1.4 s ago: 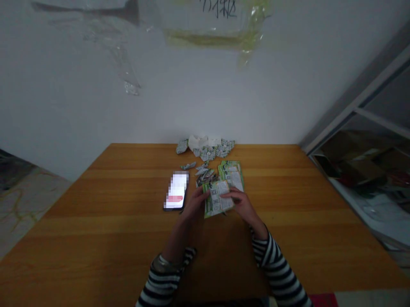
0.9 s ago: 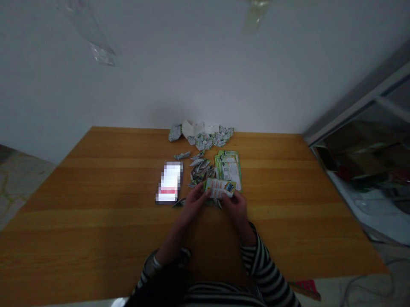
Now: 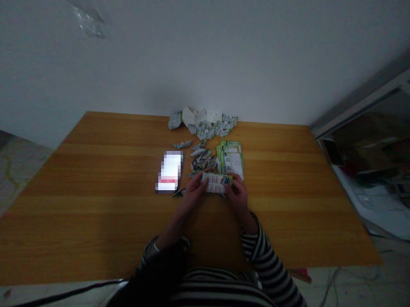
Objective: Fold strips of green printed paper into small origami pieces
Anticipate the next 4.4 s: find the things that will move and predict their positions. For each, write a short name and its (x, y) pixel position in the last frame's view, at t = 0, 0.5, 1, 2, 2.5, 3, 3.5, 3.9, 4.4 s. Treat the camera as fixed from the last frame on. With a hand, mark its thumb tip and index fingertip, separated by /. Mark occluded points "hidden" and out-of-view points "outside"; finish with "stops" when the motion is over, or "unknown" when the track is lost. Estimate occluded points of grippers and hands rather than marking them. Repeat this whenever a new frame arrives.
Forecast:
green and white printed paper sheet: (217, 183) (214, 181) (215, 187) (219, 185) (218, 184) (218, 196) (216, 182) (218, 181) (211, 183)
left hand: (209, 180)/(210, 168) (208, 180)/(209, 172) (201, 178)/(211, 177) (212, 183)/(217, 180) (210, 180)/(215, 180) (213, 189)/(217, 187) (210, 179)/(211, 178) (218, 184)/(219, 182) (207, 177)/(209, 182)
right hand: (225, 185)/(223, 185) (227, 187)/(227, 192) (226, 182)/(228, 193) (230, 179)/(230, 191) (228, 180)/(232, 178) (223, 188)/(227, 196) (226, 181)/(224, 190) (228, 182)/(225, 189) (223, 182)/(217, 182)

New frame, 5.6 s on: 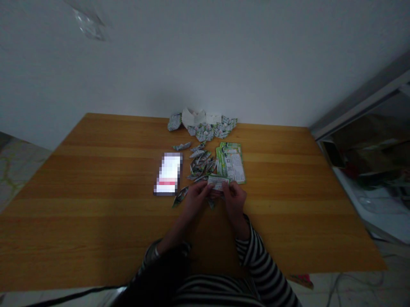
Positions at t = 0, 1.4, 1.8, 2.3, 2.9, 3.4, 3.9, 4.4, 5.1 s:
green and white printed paper sheet: (218, 184) (221, 183) (219, 184) (218, 185) (214, 184) (211, 192) (214, 187) (210, 202) (209, 203)
left hand: (215, 185)/(218, 185) (216, 189)/(212, 187) (214, 186)/(210, 190) (213, 184)/(206, 178) (207, 182)/(200, 173) (208, 183)/(208, 187) (209, 183)/(211, 187) (211, 192)/(210, 199) (210, 190)/(211, 185)
right hand: (225, 184)/(228, 195) (228, 183)/(230, 193) (226, 184)/(229, 194) (225, 184)/(228, 193) (214, 188)/(221, 169) (215, 187)/(213, 184) (219, 185)/(223, 191) (218, 207)/(215, 195) (212, 199)/(213, 202)

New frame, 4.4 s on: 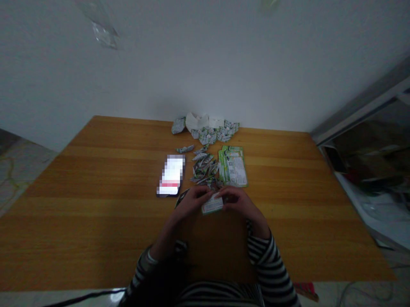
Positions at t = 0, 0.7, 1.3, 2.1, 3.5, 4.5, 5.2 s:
green and white printed paper sheet: (213, 204) (211, 205) (213, 195) (214, 195) (217, 190) (217, 186) (221, 185)
left hand: (214, 194)/(212, 201) (213, 192)/(213, 187) (212, 188)/(209, 191) (211, 187)/(211, 181) (207, 184)/(208, 188) (209, 187)/(211, 188) (214, 187)/(214, 185)
right hand: (221, 209)/(217, 198) (214, 201)/(215, 205) (218, 191)/(216, 192) (217, 190)/(218, 194) (213, 193)/(215, 188) (217, 193)/(217, 189) (222, 187)/(224, 195)

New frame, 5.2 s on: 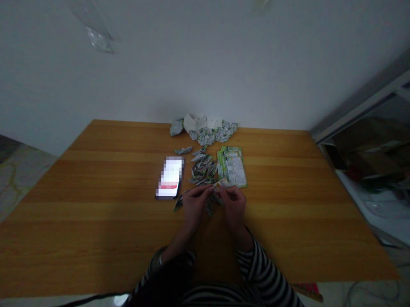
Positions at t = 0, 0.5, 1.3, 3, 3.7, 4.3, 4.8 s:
green and white printed paper sheet: (220, 186) (220, 186) (221, 189) (213, 194) (213, 193) (215, 194) (221, 186)
left hand: (213, 188)/(212, 186) (209, 187)/(211, 186) (215, 189)/(213, 197) (210, 185)/(218, 190) (211, 189)/(213, 195) (214, 191)/(213, 189) (214, 190)/(216, 182)
right hand: (221, 188)/(223, 196) (220, 188)/(222, 196) (220, 187)/(226, 180) (219, 196)/(212, 198) (216, 192)/(215, 187) (216, 194)/(215, 189) (226, 186)/(222, 176)

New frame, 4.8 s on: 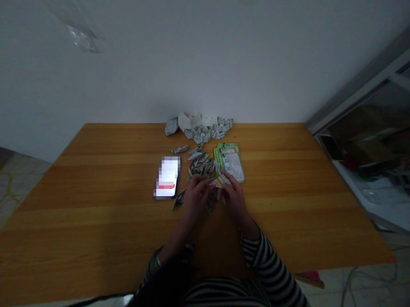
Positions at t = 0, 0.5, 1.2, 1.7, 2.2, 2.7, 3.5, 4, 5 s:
green and white printed paper sheet: (218, 182) (212, 186) (211, 183) (214, 184) (216, 183) (219, 181) (218, 182) (205, 190) (210, 194)
left hand: (212, 187)/(213, 179) (207, 182)/(205, 174) (208, 182)/(212, 175) (216, 185)/(222, 181) (216, 187)/(217, 174) (217, 183)/(221, 172) (217, 191)/(218, 171) (205, 197)/(210, 182) (208, 202)/(205, 185)
right hand: (223, 183)/(220, 173) (211, 191)/(211, 181) (207, 193)/(203, 184) (215, 189)/(208, 183) (214, 193)/(211, 194) (216, 191)/(212, 190) (217, 189)/(212, 180) (211, 195)/(204, 187) (211, 203)/(206, 185)

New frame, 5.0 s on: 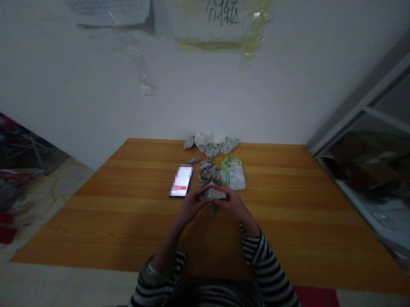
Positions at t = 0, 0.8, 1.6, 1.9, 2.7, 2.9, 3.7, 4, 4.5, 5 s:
green and white printed paper sheet: (215, 194) (216, 188) (219, 187) (218, 186) (220, 189) (220, 189) (219, 187) (220, 189) (221, 190) (218, 189)
left hand: (212, 199)/(211, 187) (214, 196)/(216, 190) (212, 183)/(216, 180) (219, 192)/(219, 191) (219, 195)/(219, 188) (220, 195)/(218, 178) (216, 190)/(219, 188) (216, 188)/(218, 184) (217, 187)/(215, 177) (213, 186)/(215, 182)
right hand: (215, 201)/(212, 186) (220, 195)/(218, 190) (228, 186)/(226, 185) (225, 189)/(223, 183) (223, 196)/(223, 182) (222, 197)/(220, 185) (226, 190)/(224, 191) (226, 189)/(225, 191) (223, 188)/(227, 180) (224, 190)/(222, 189)

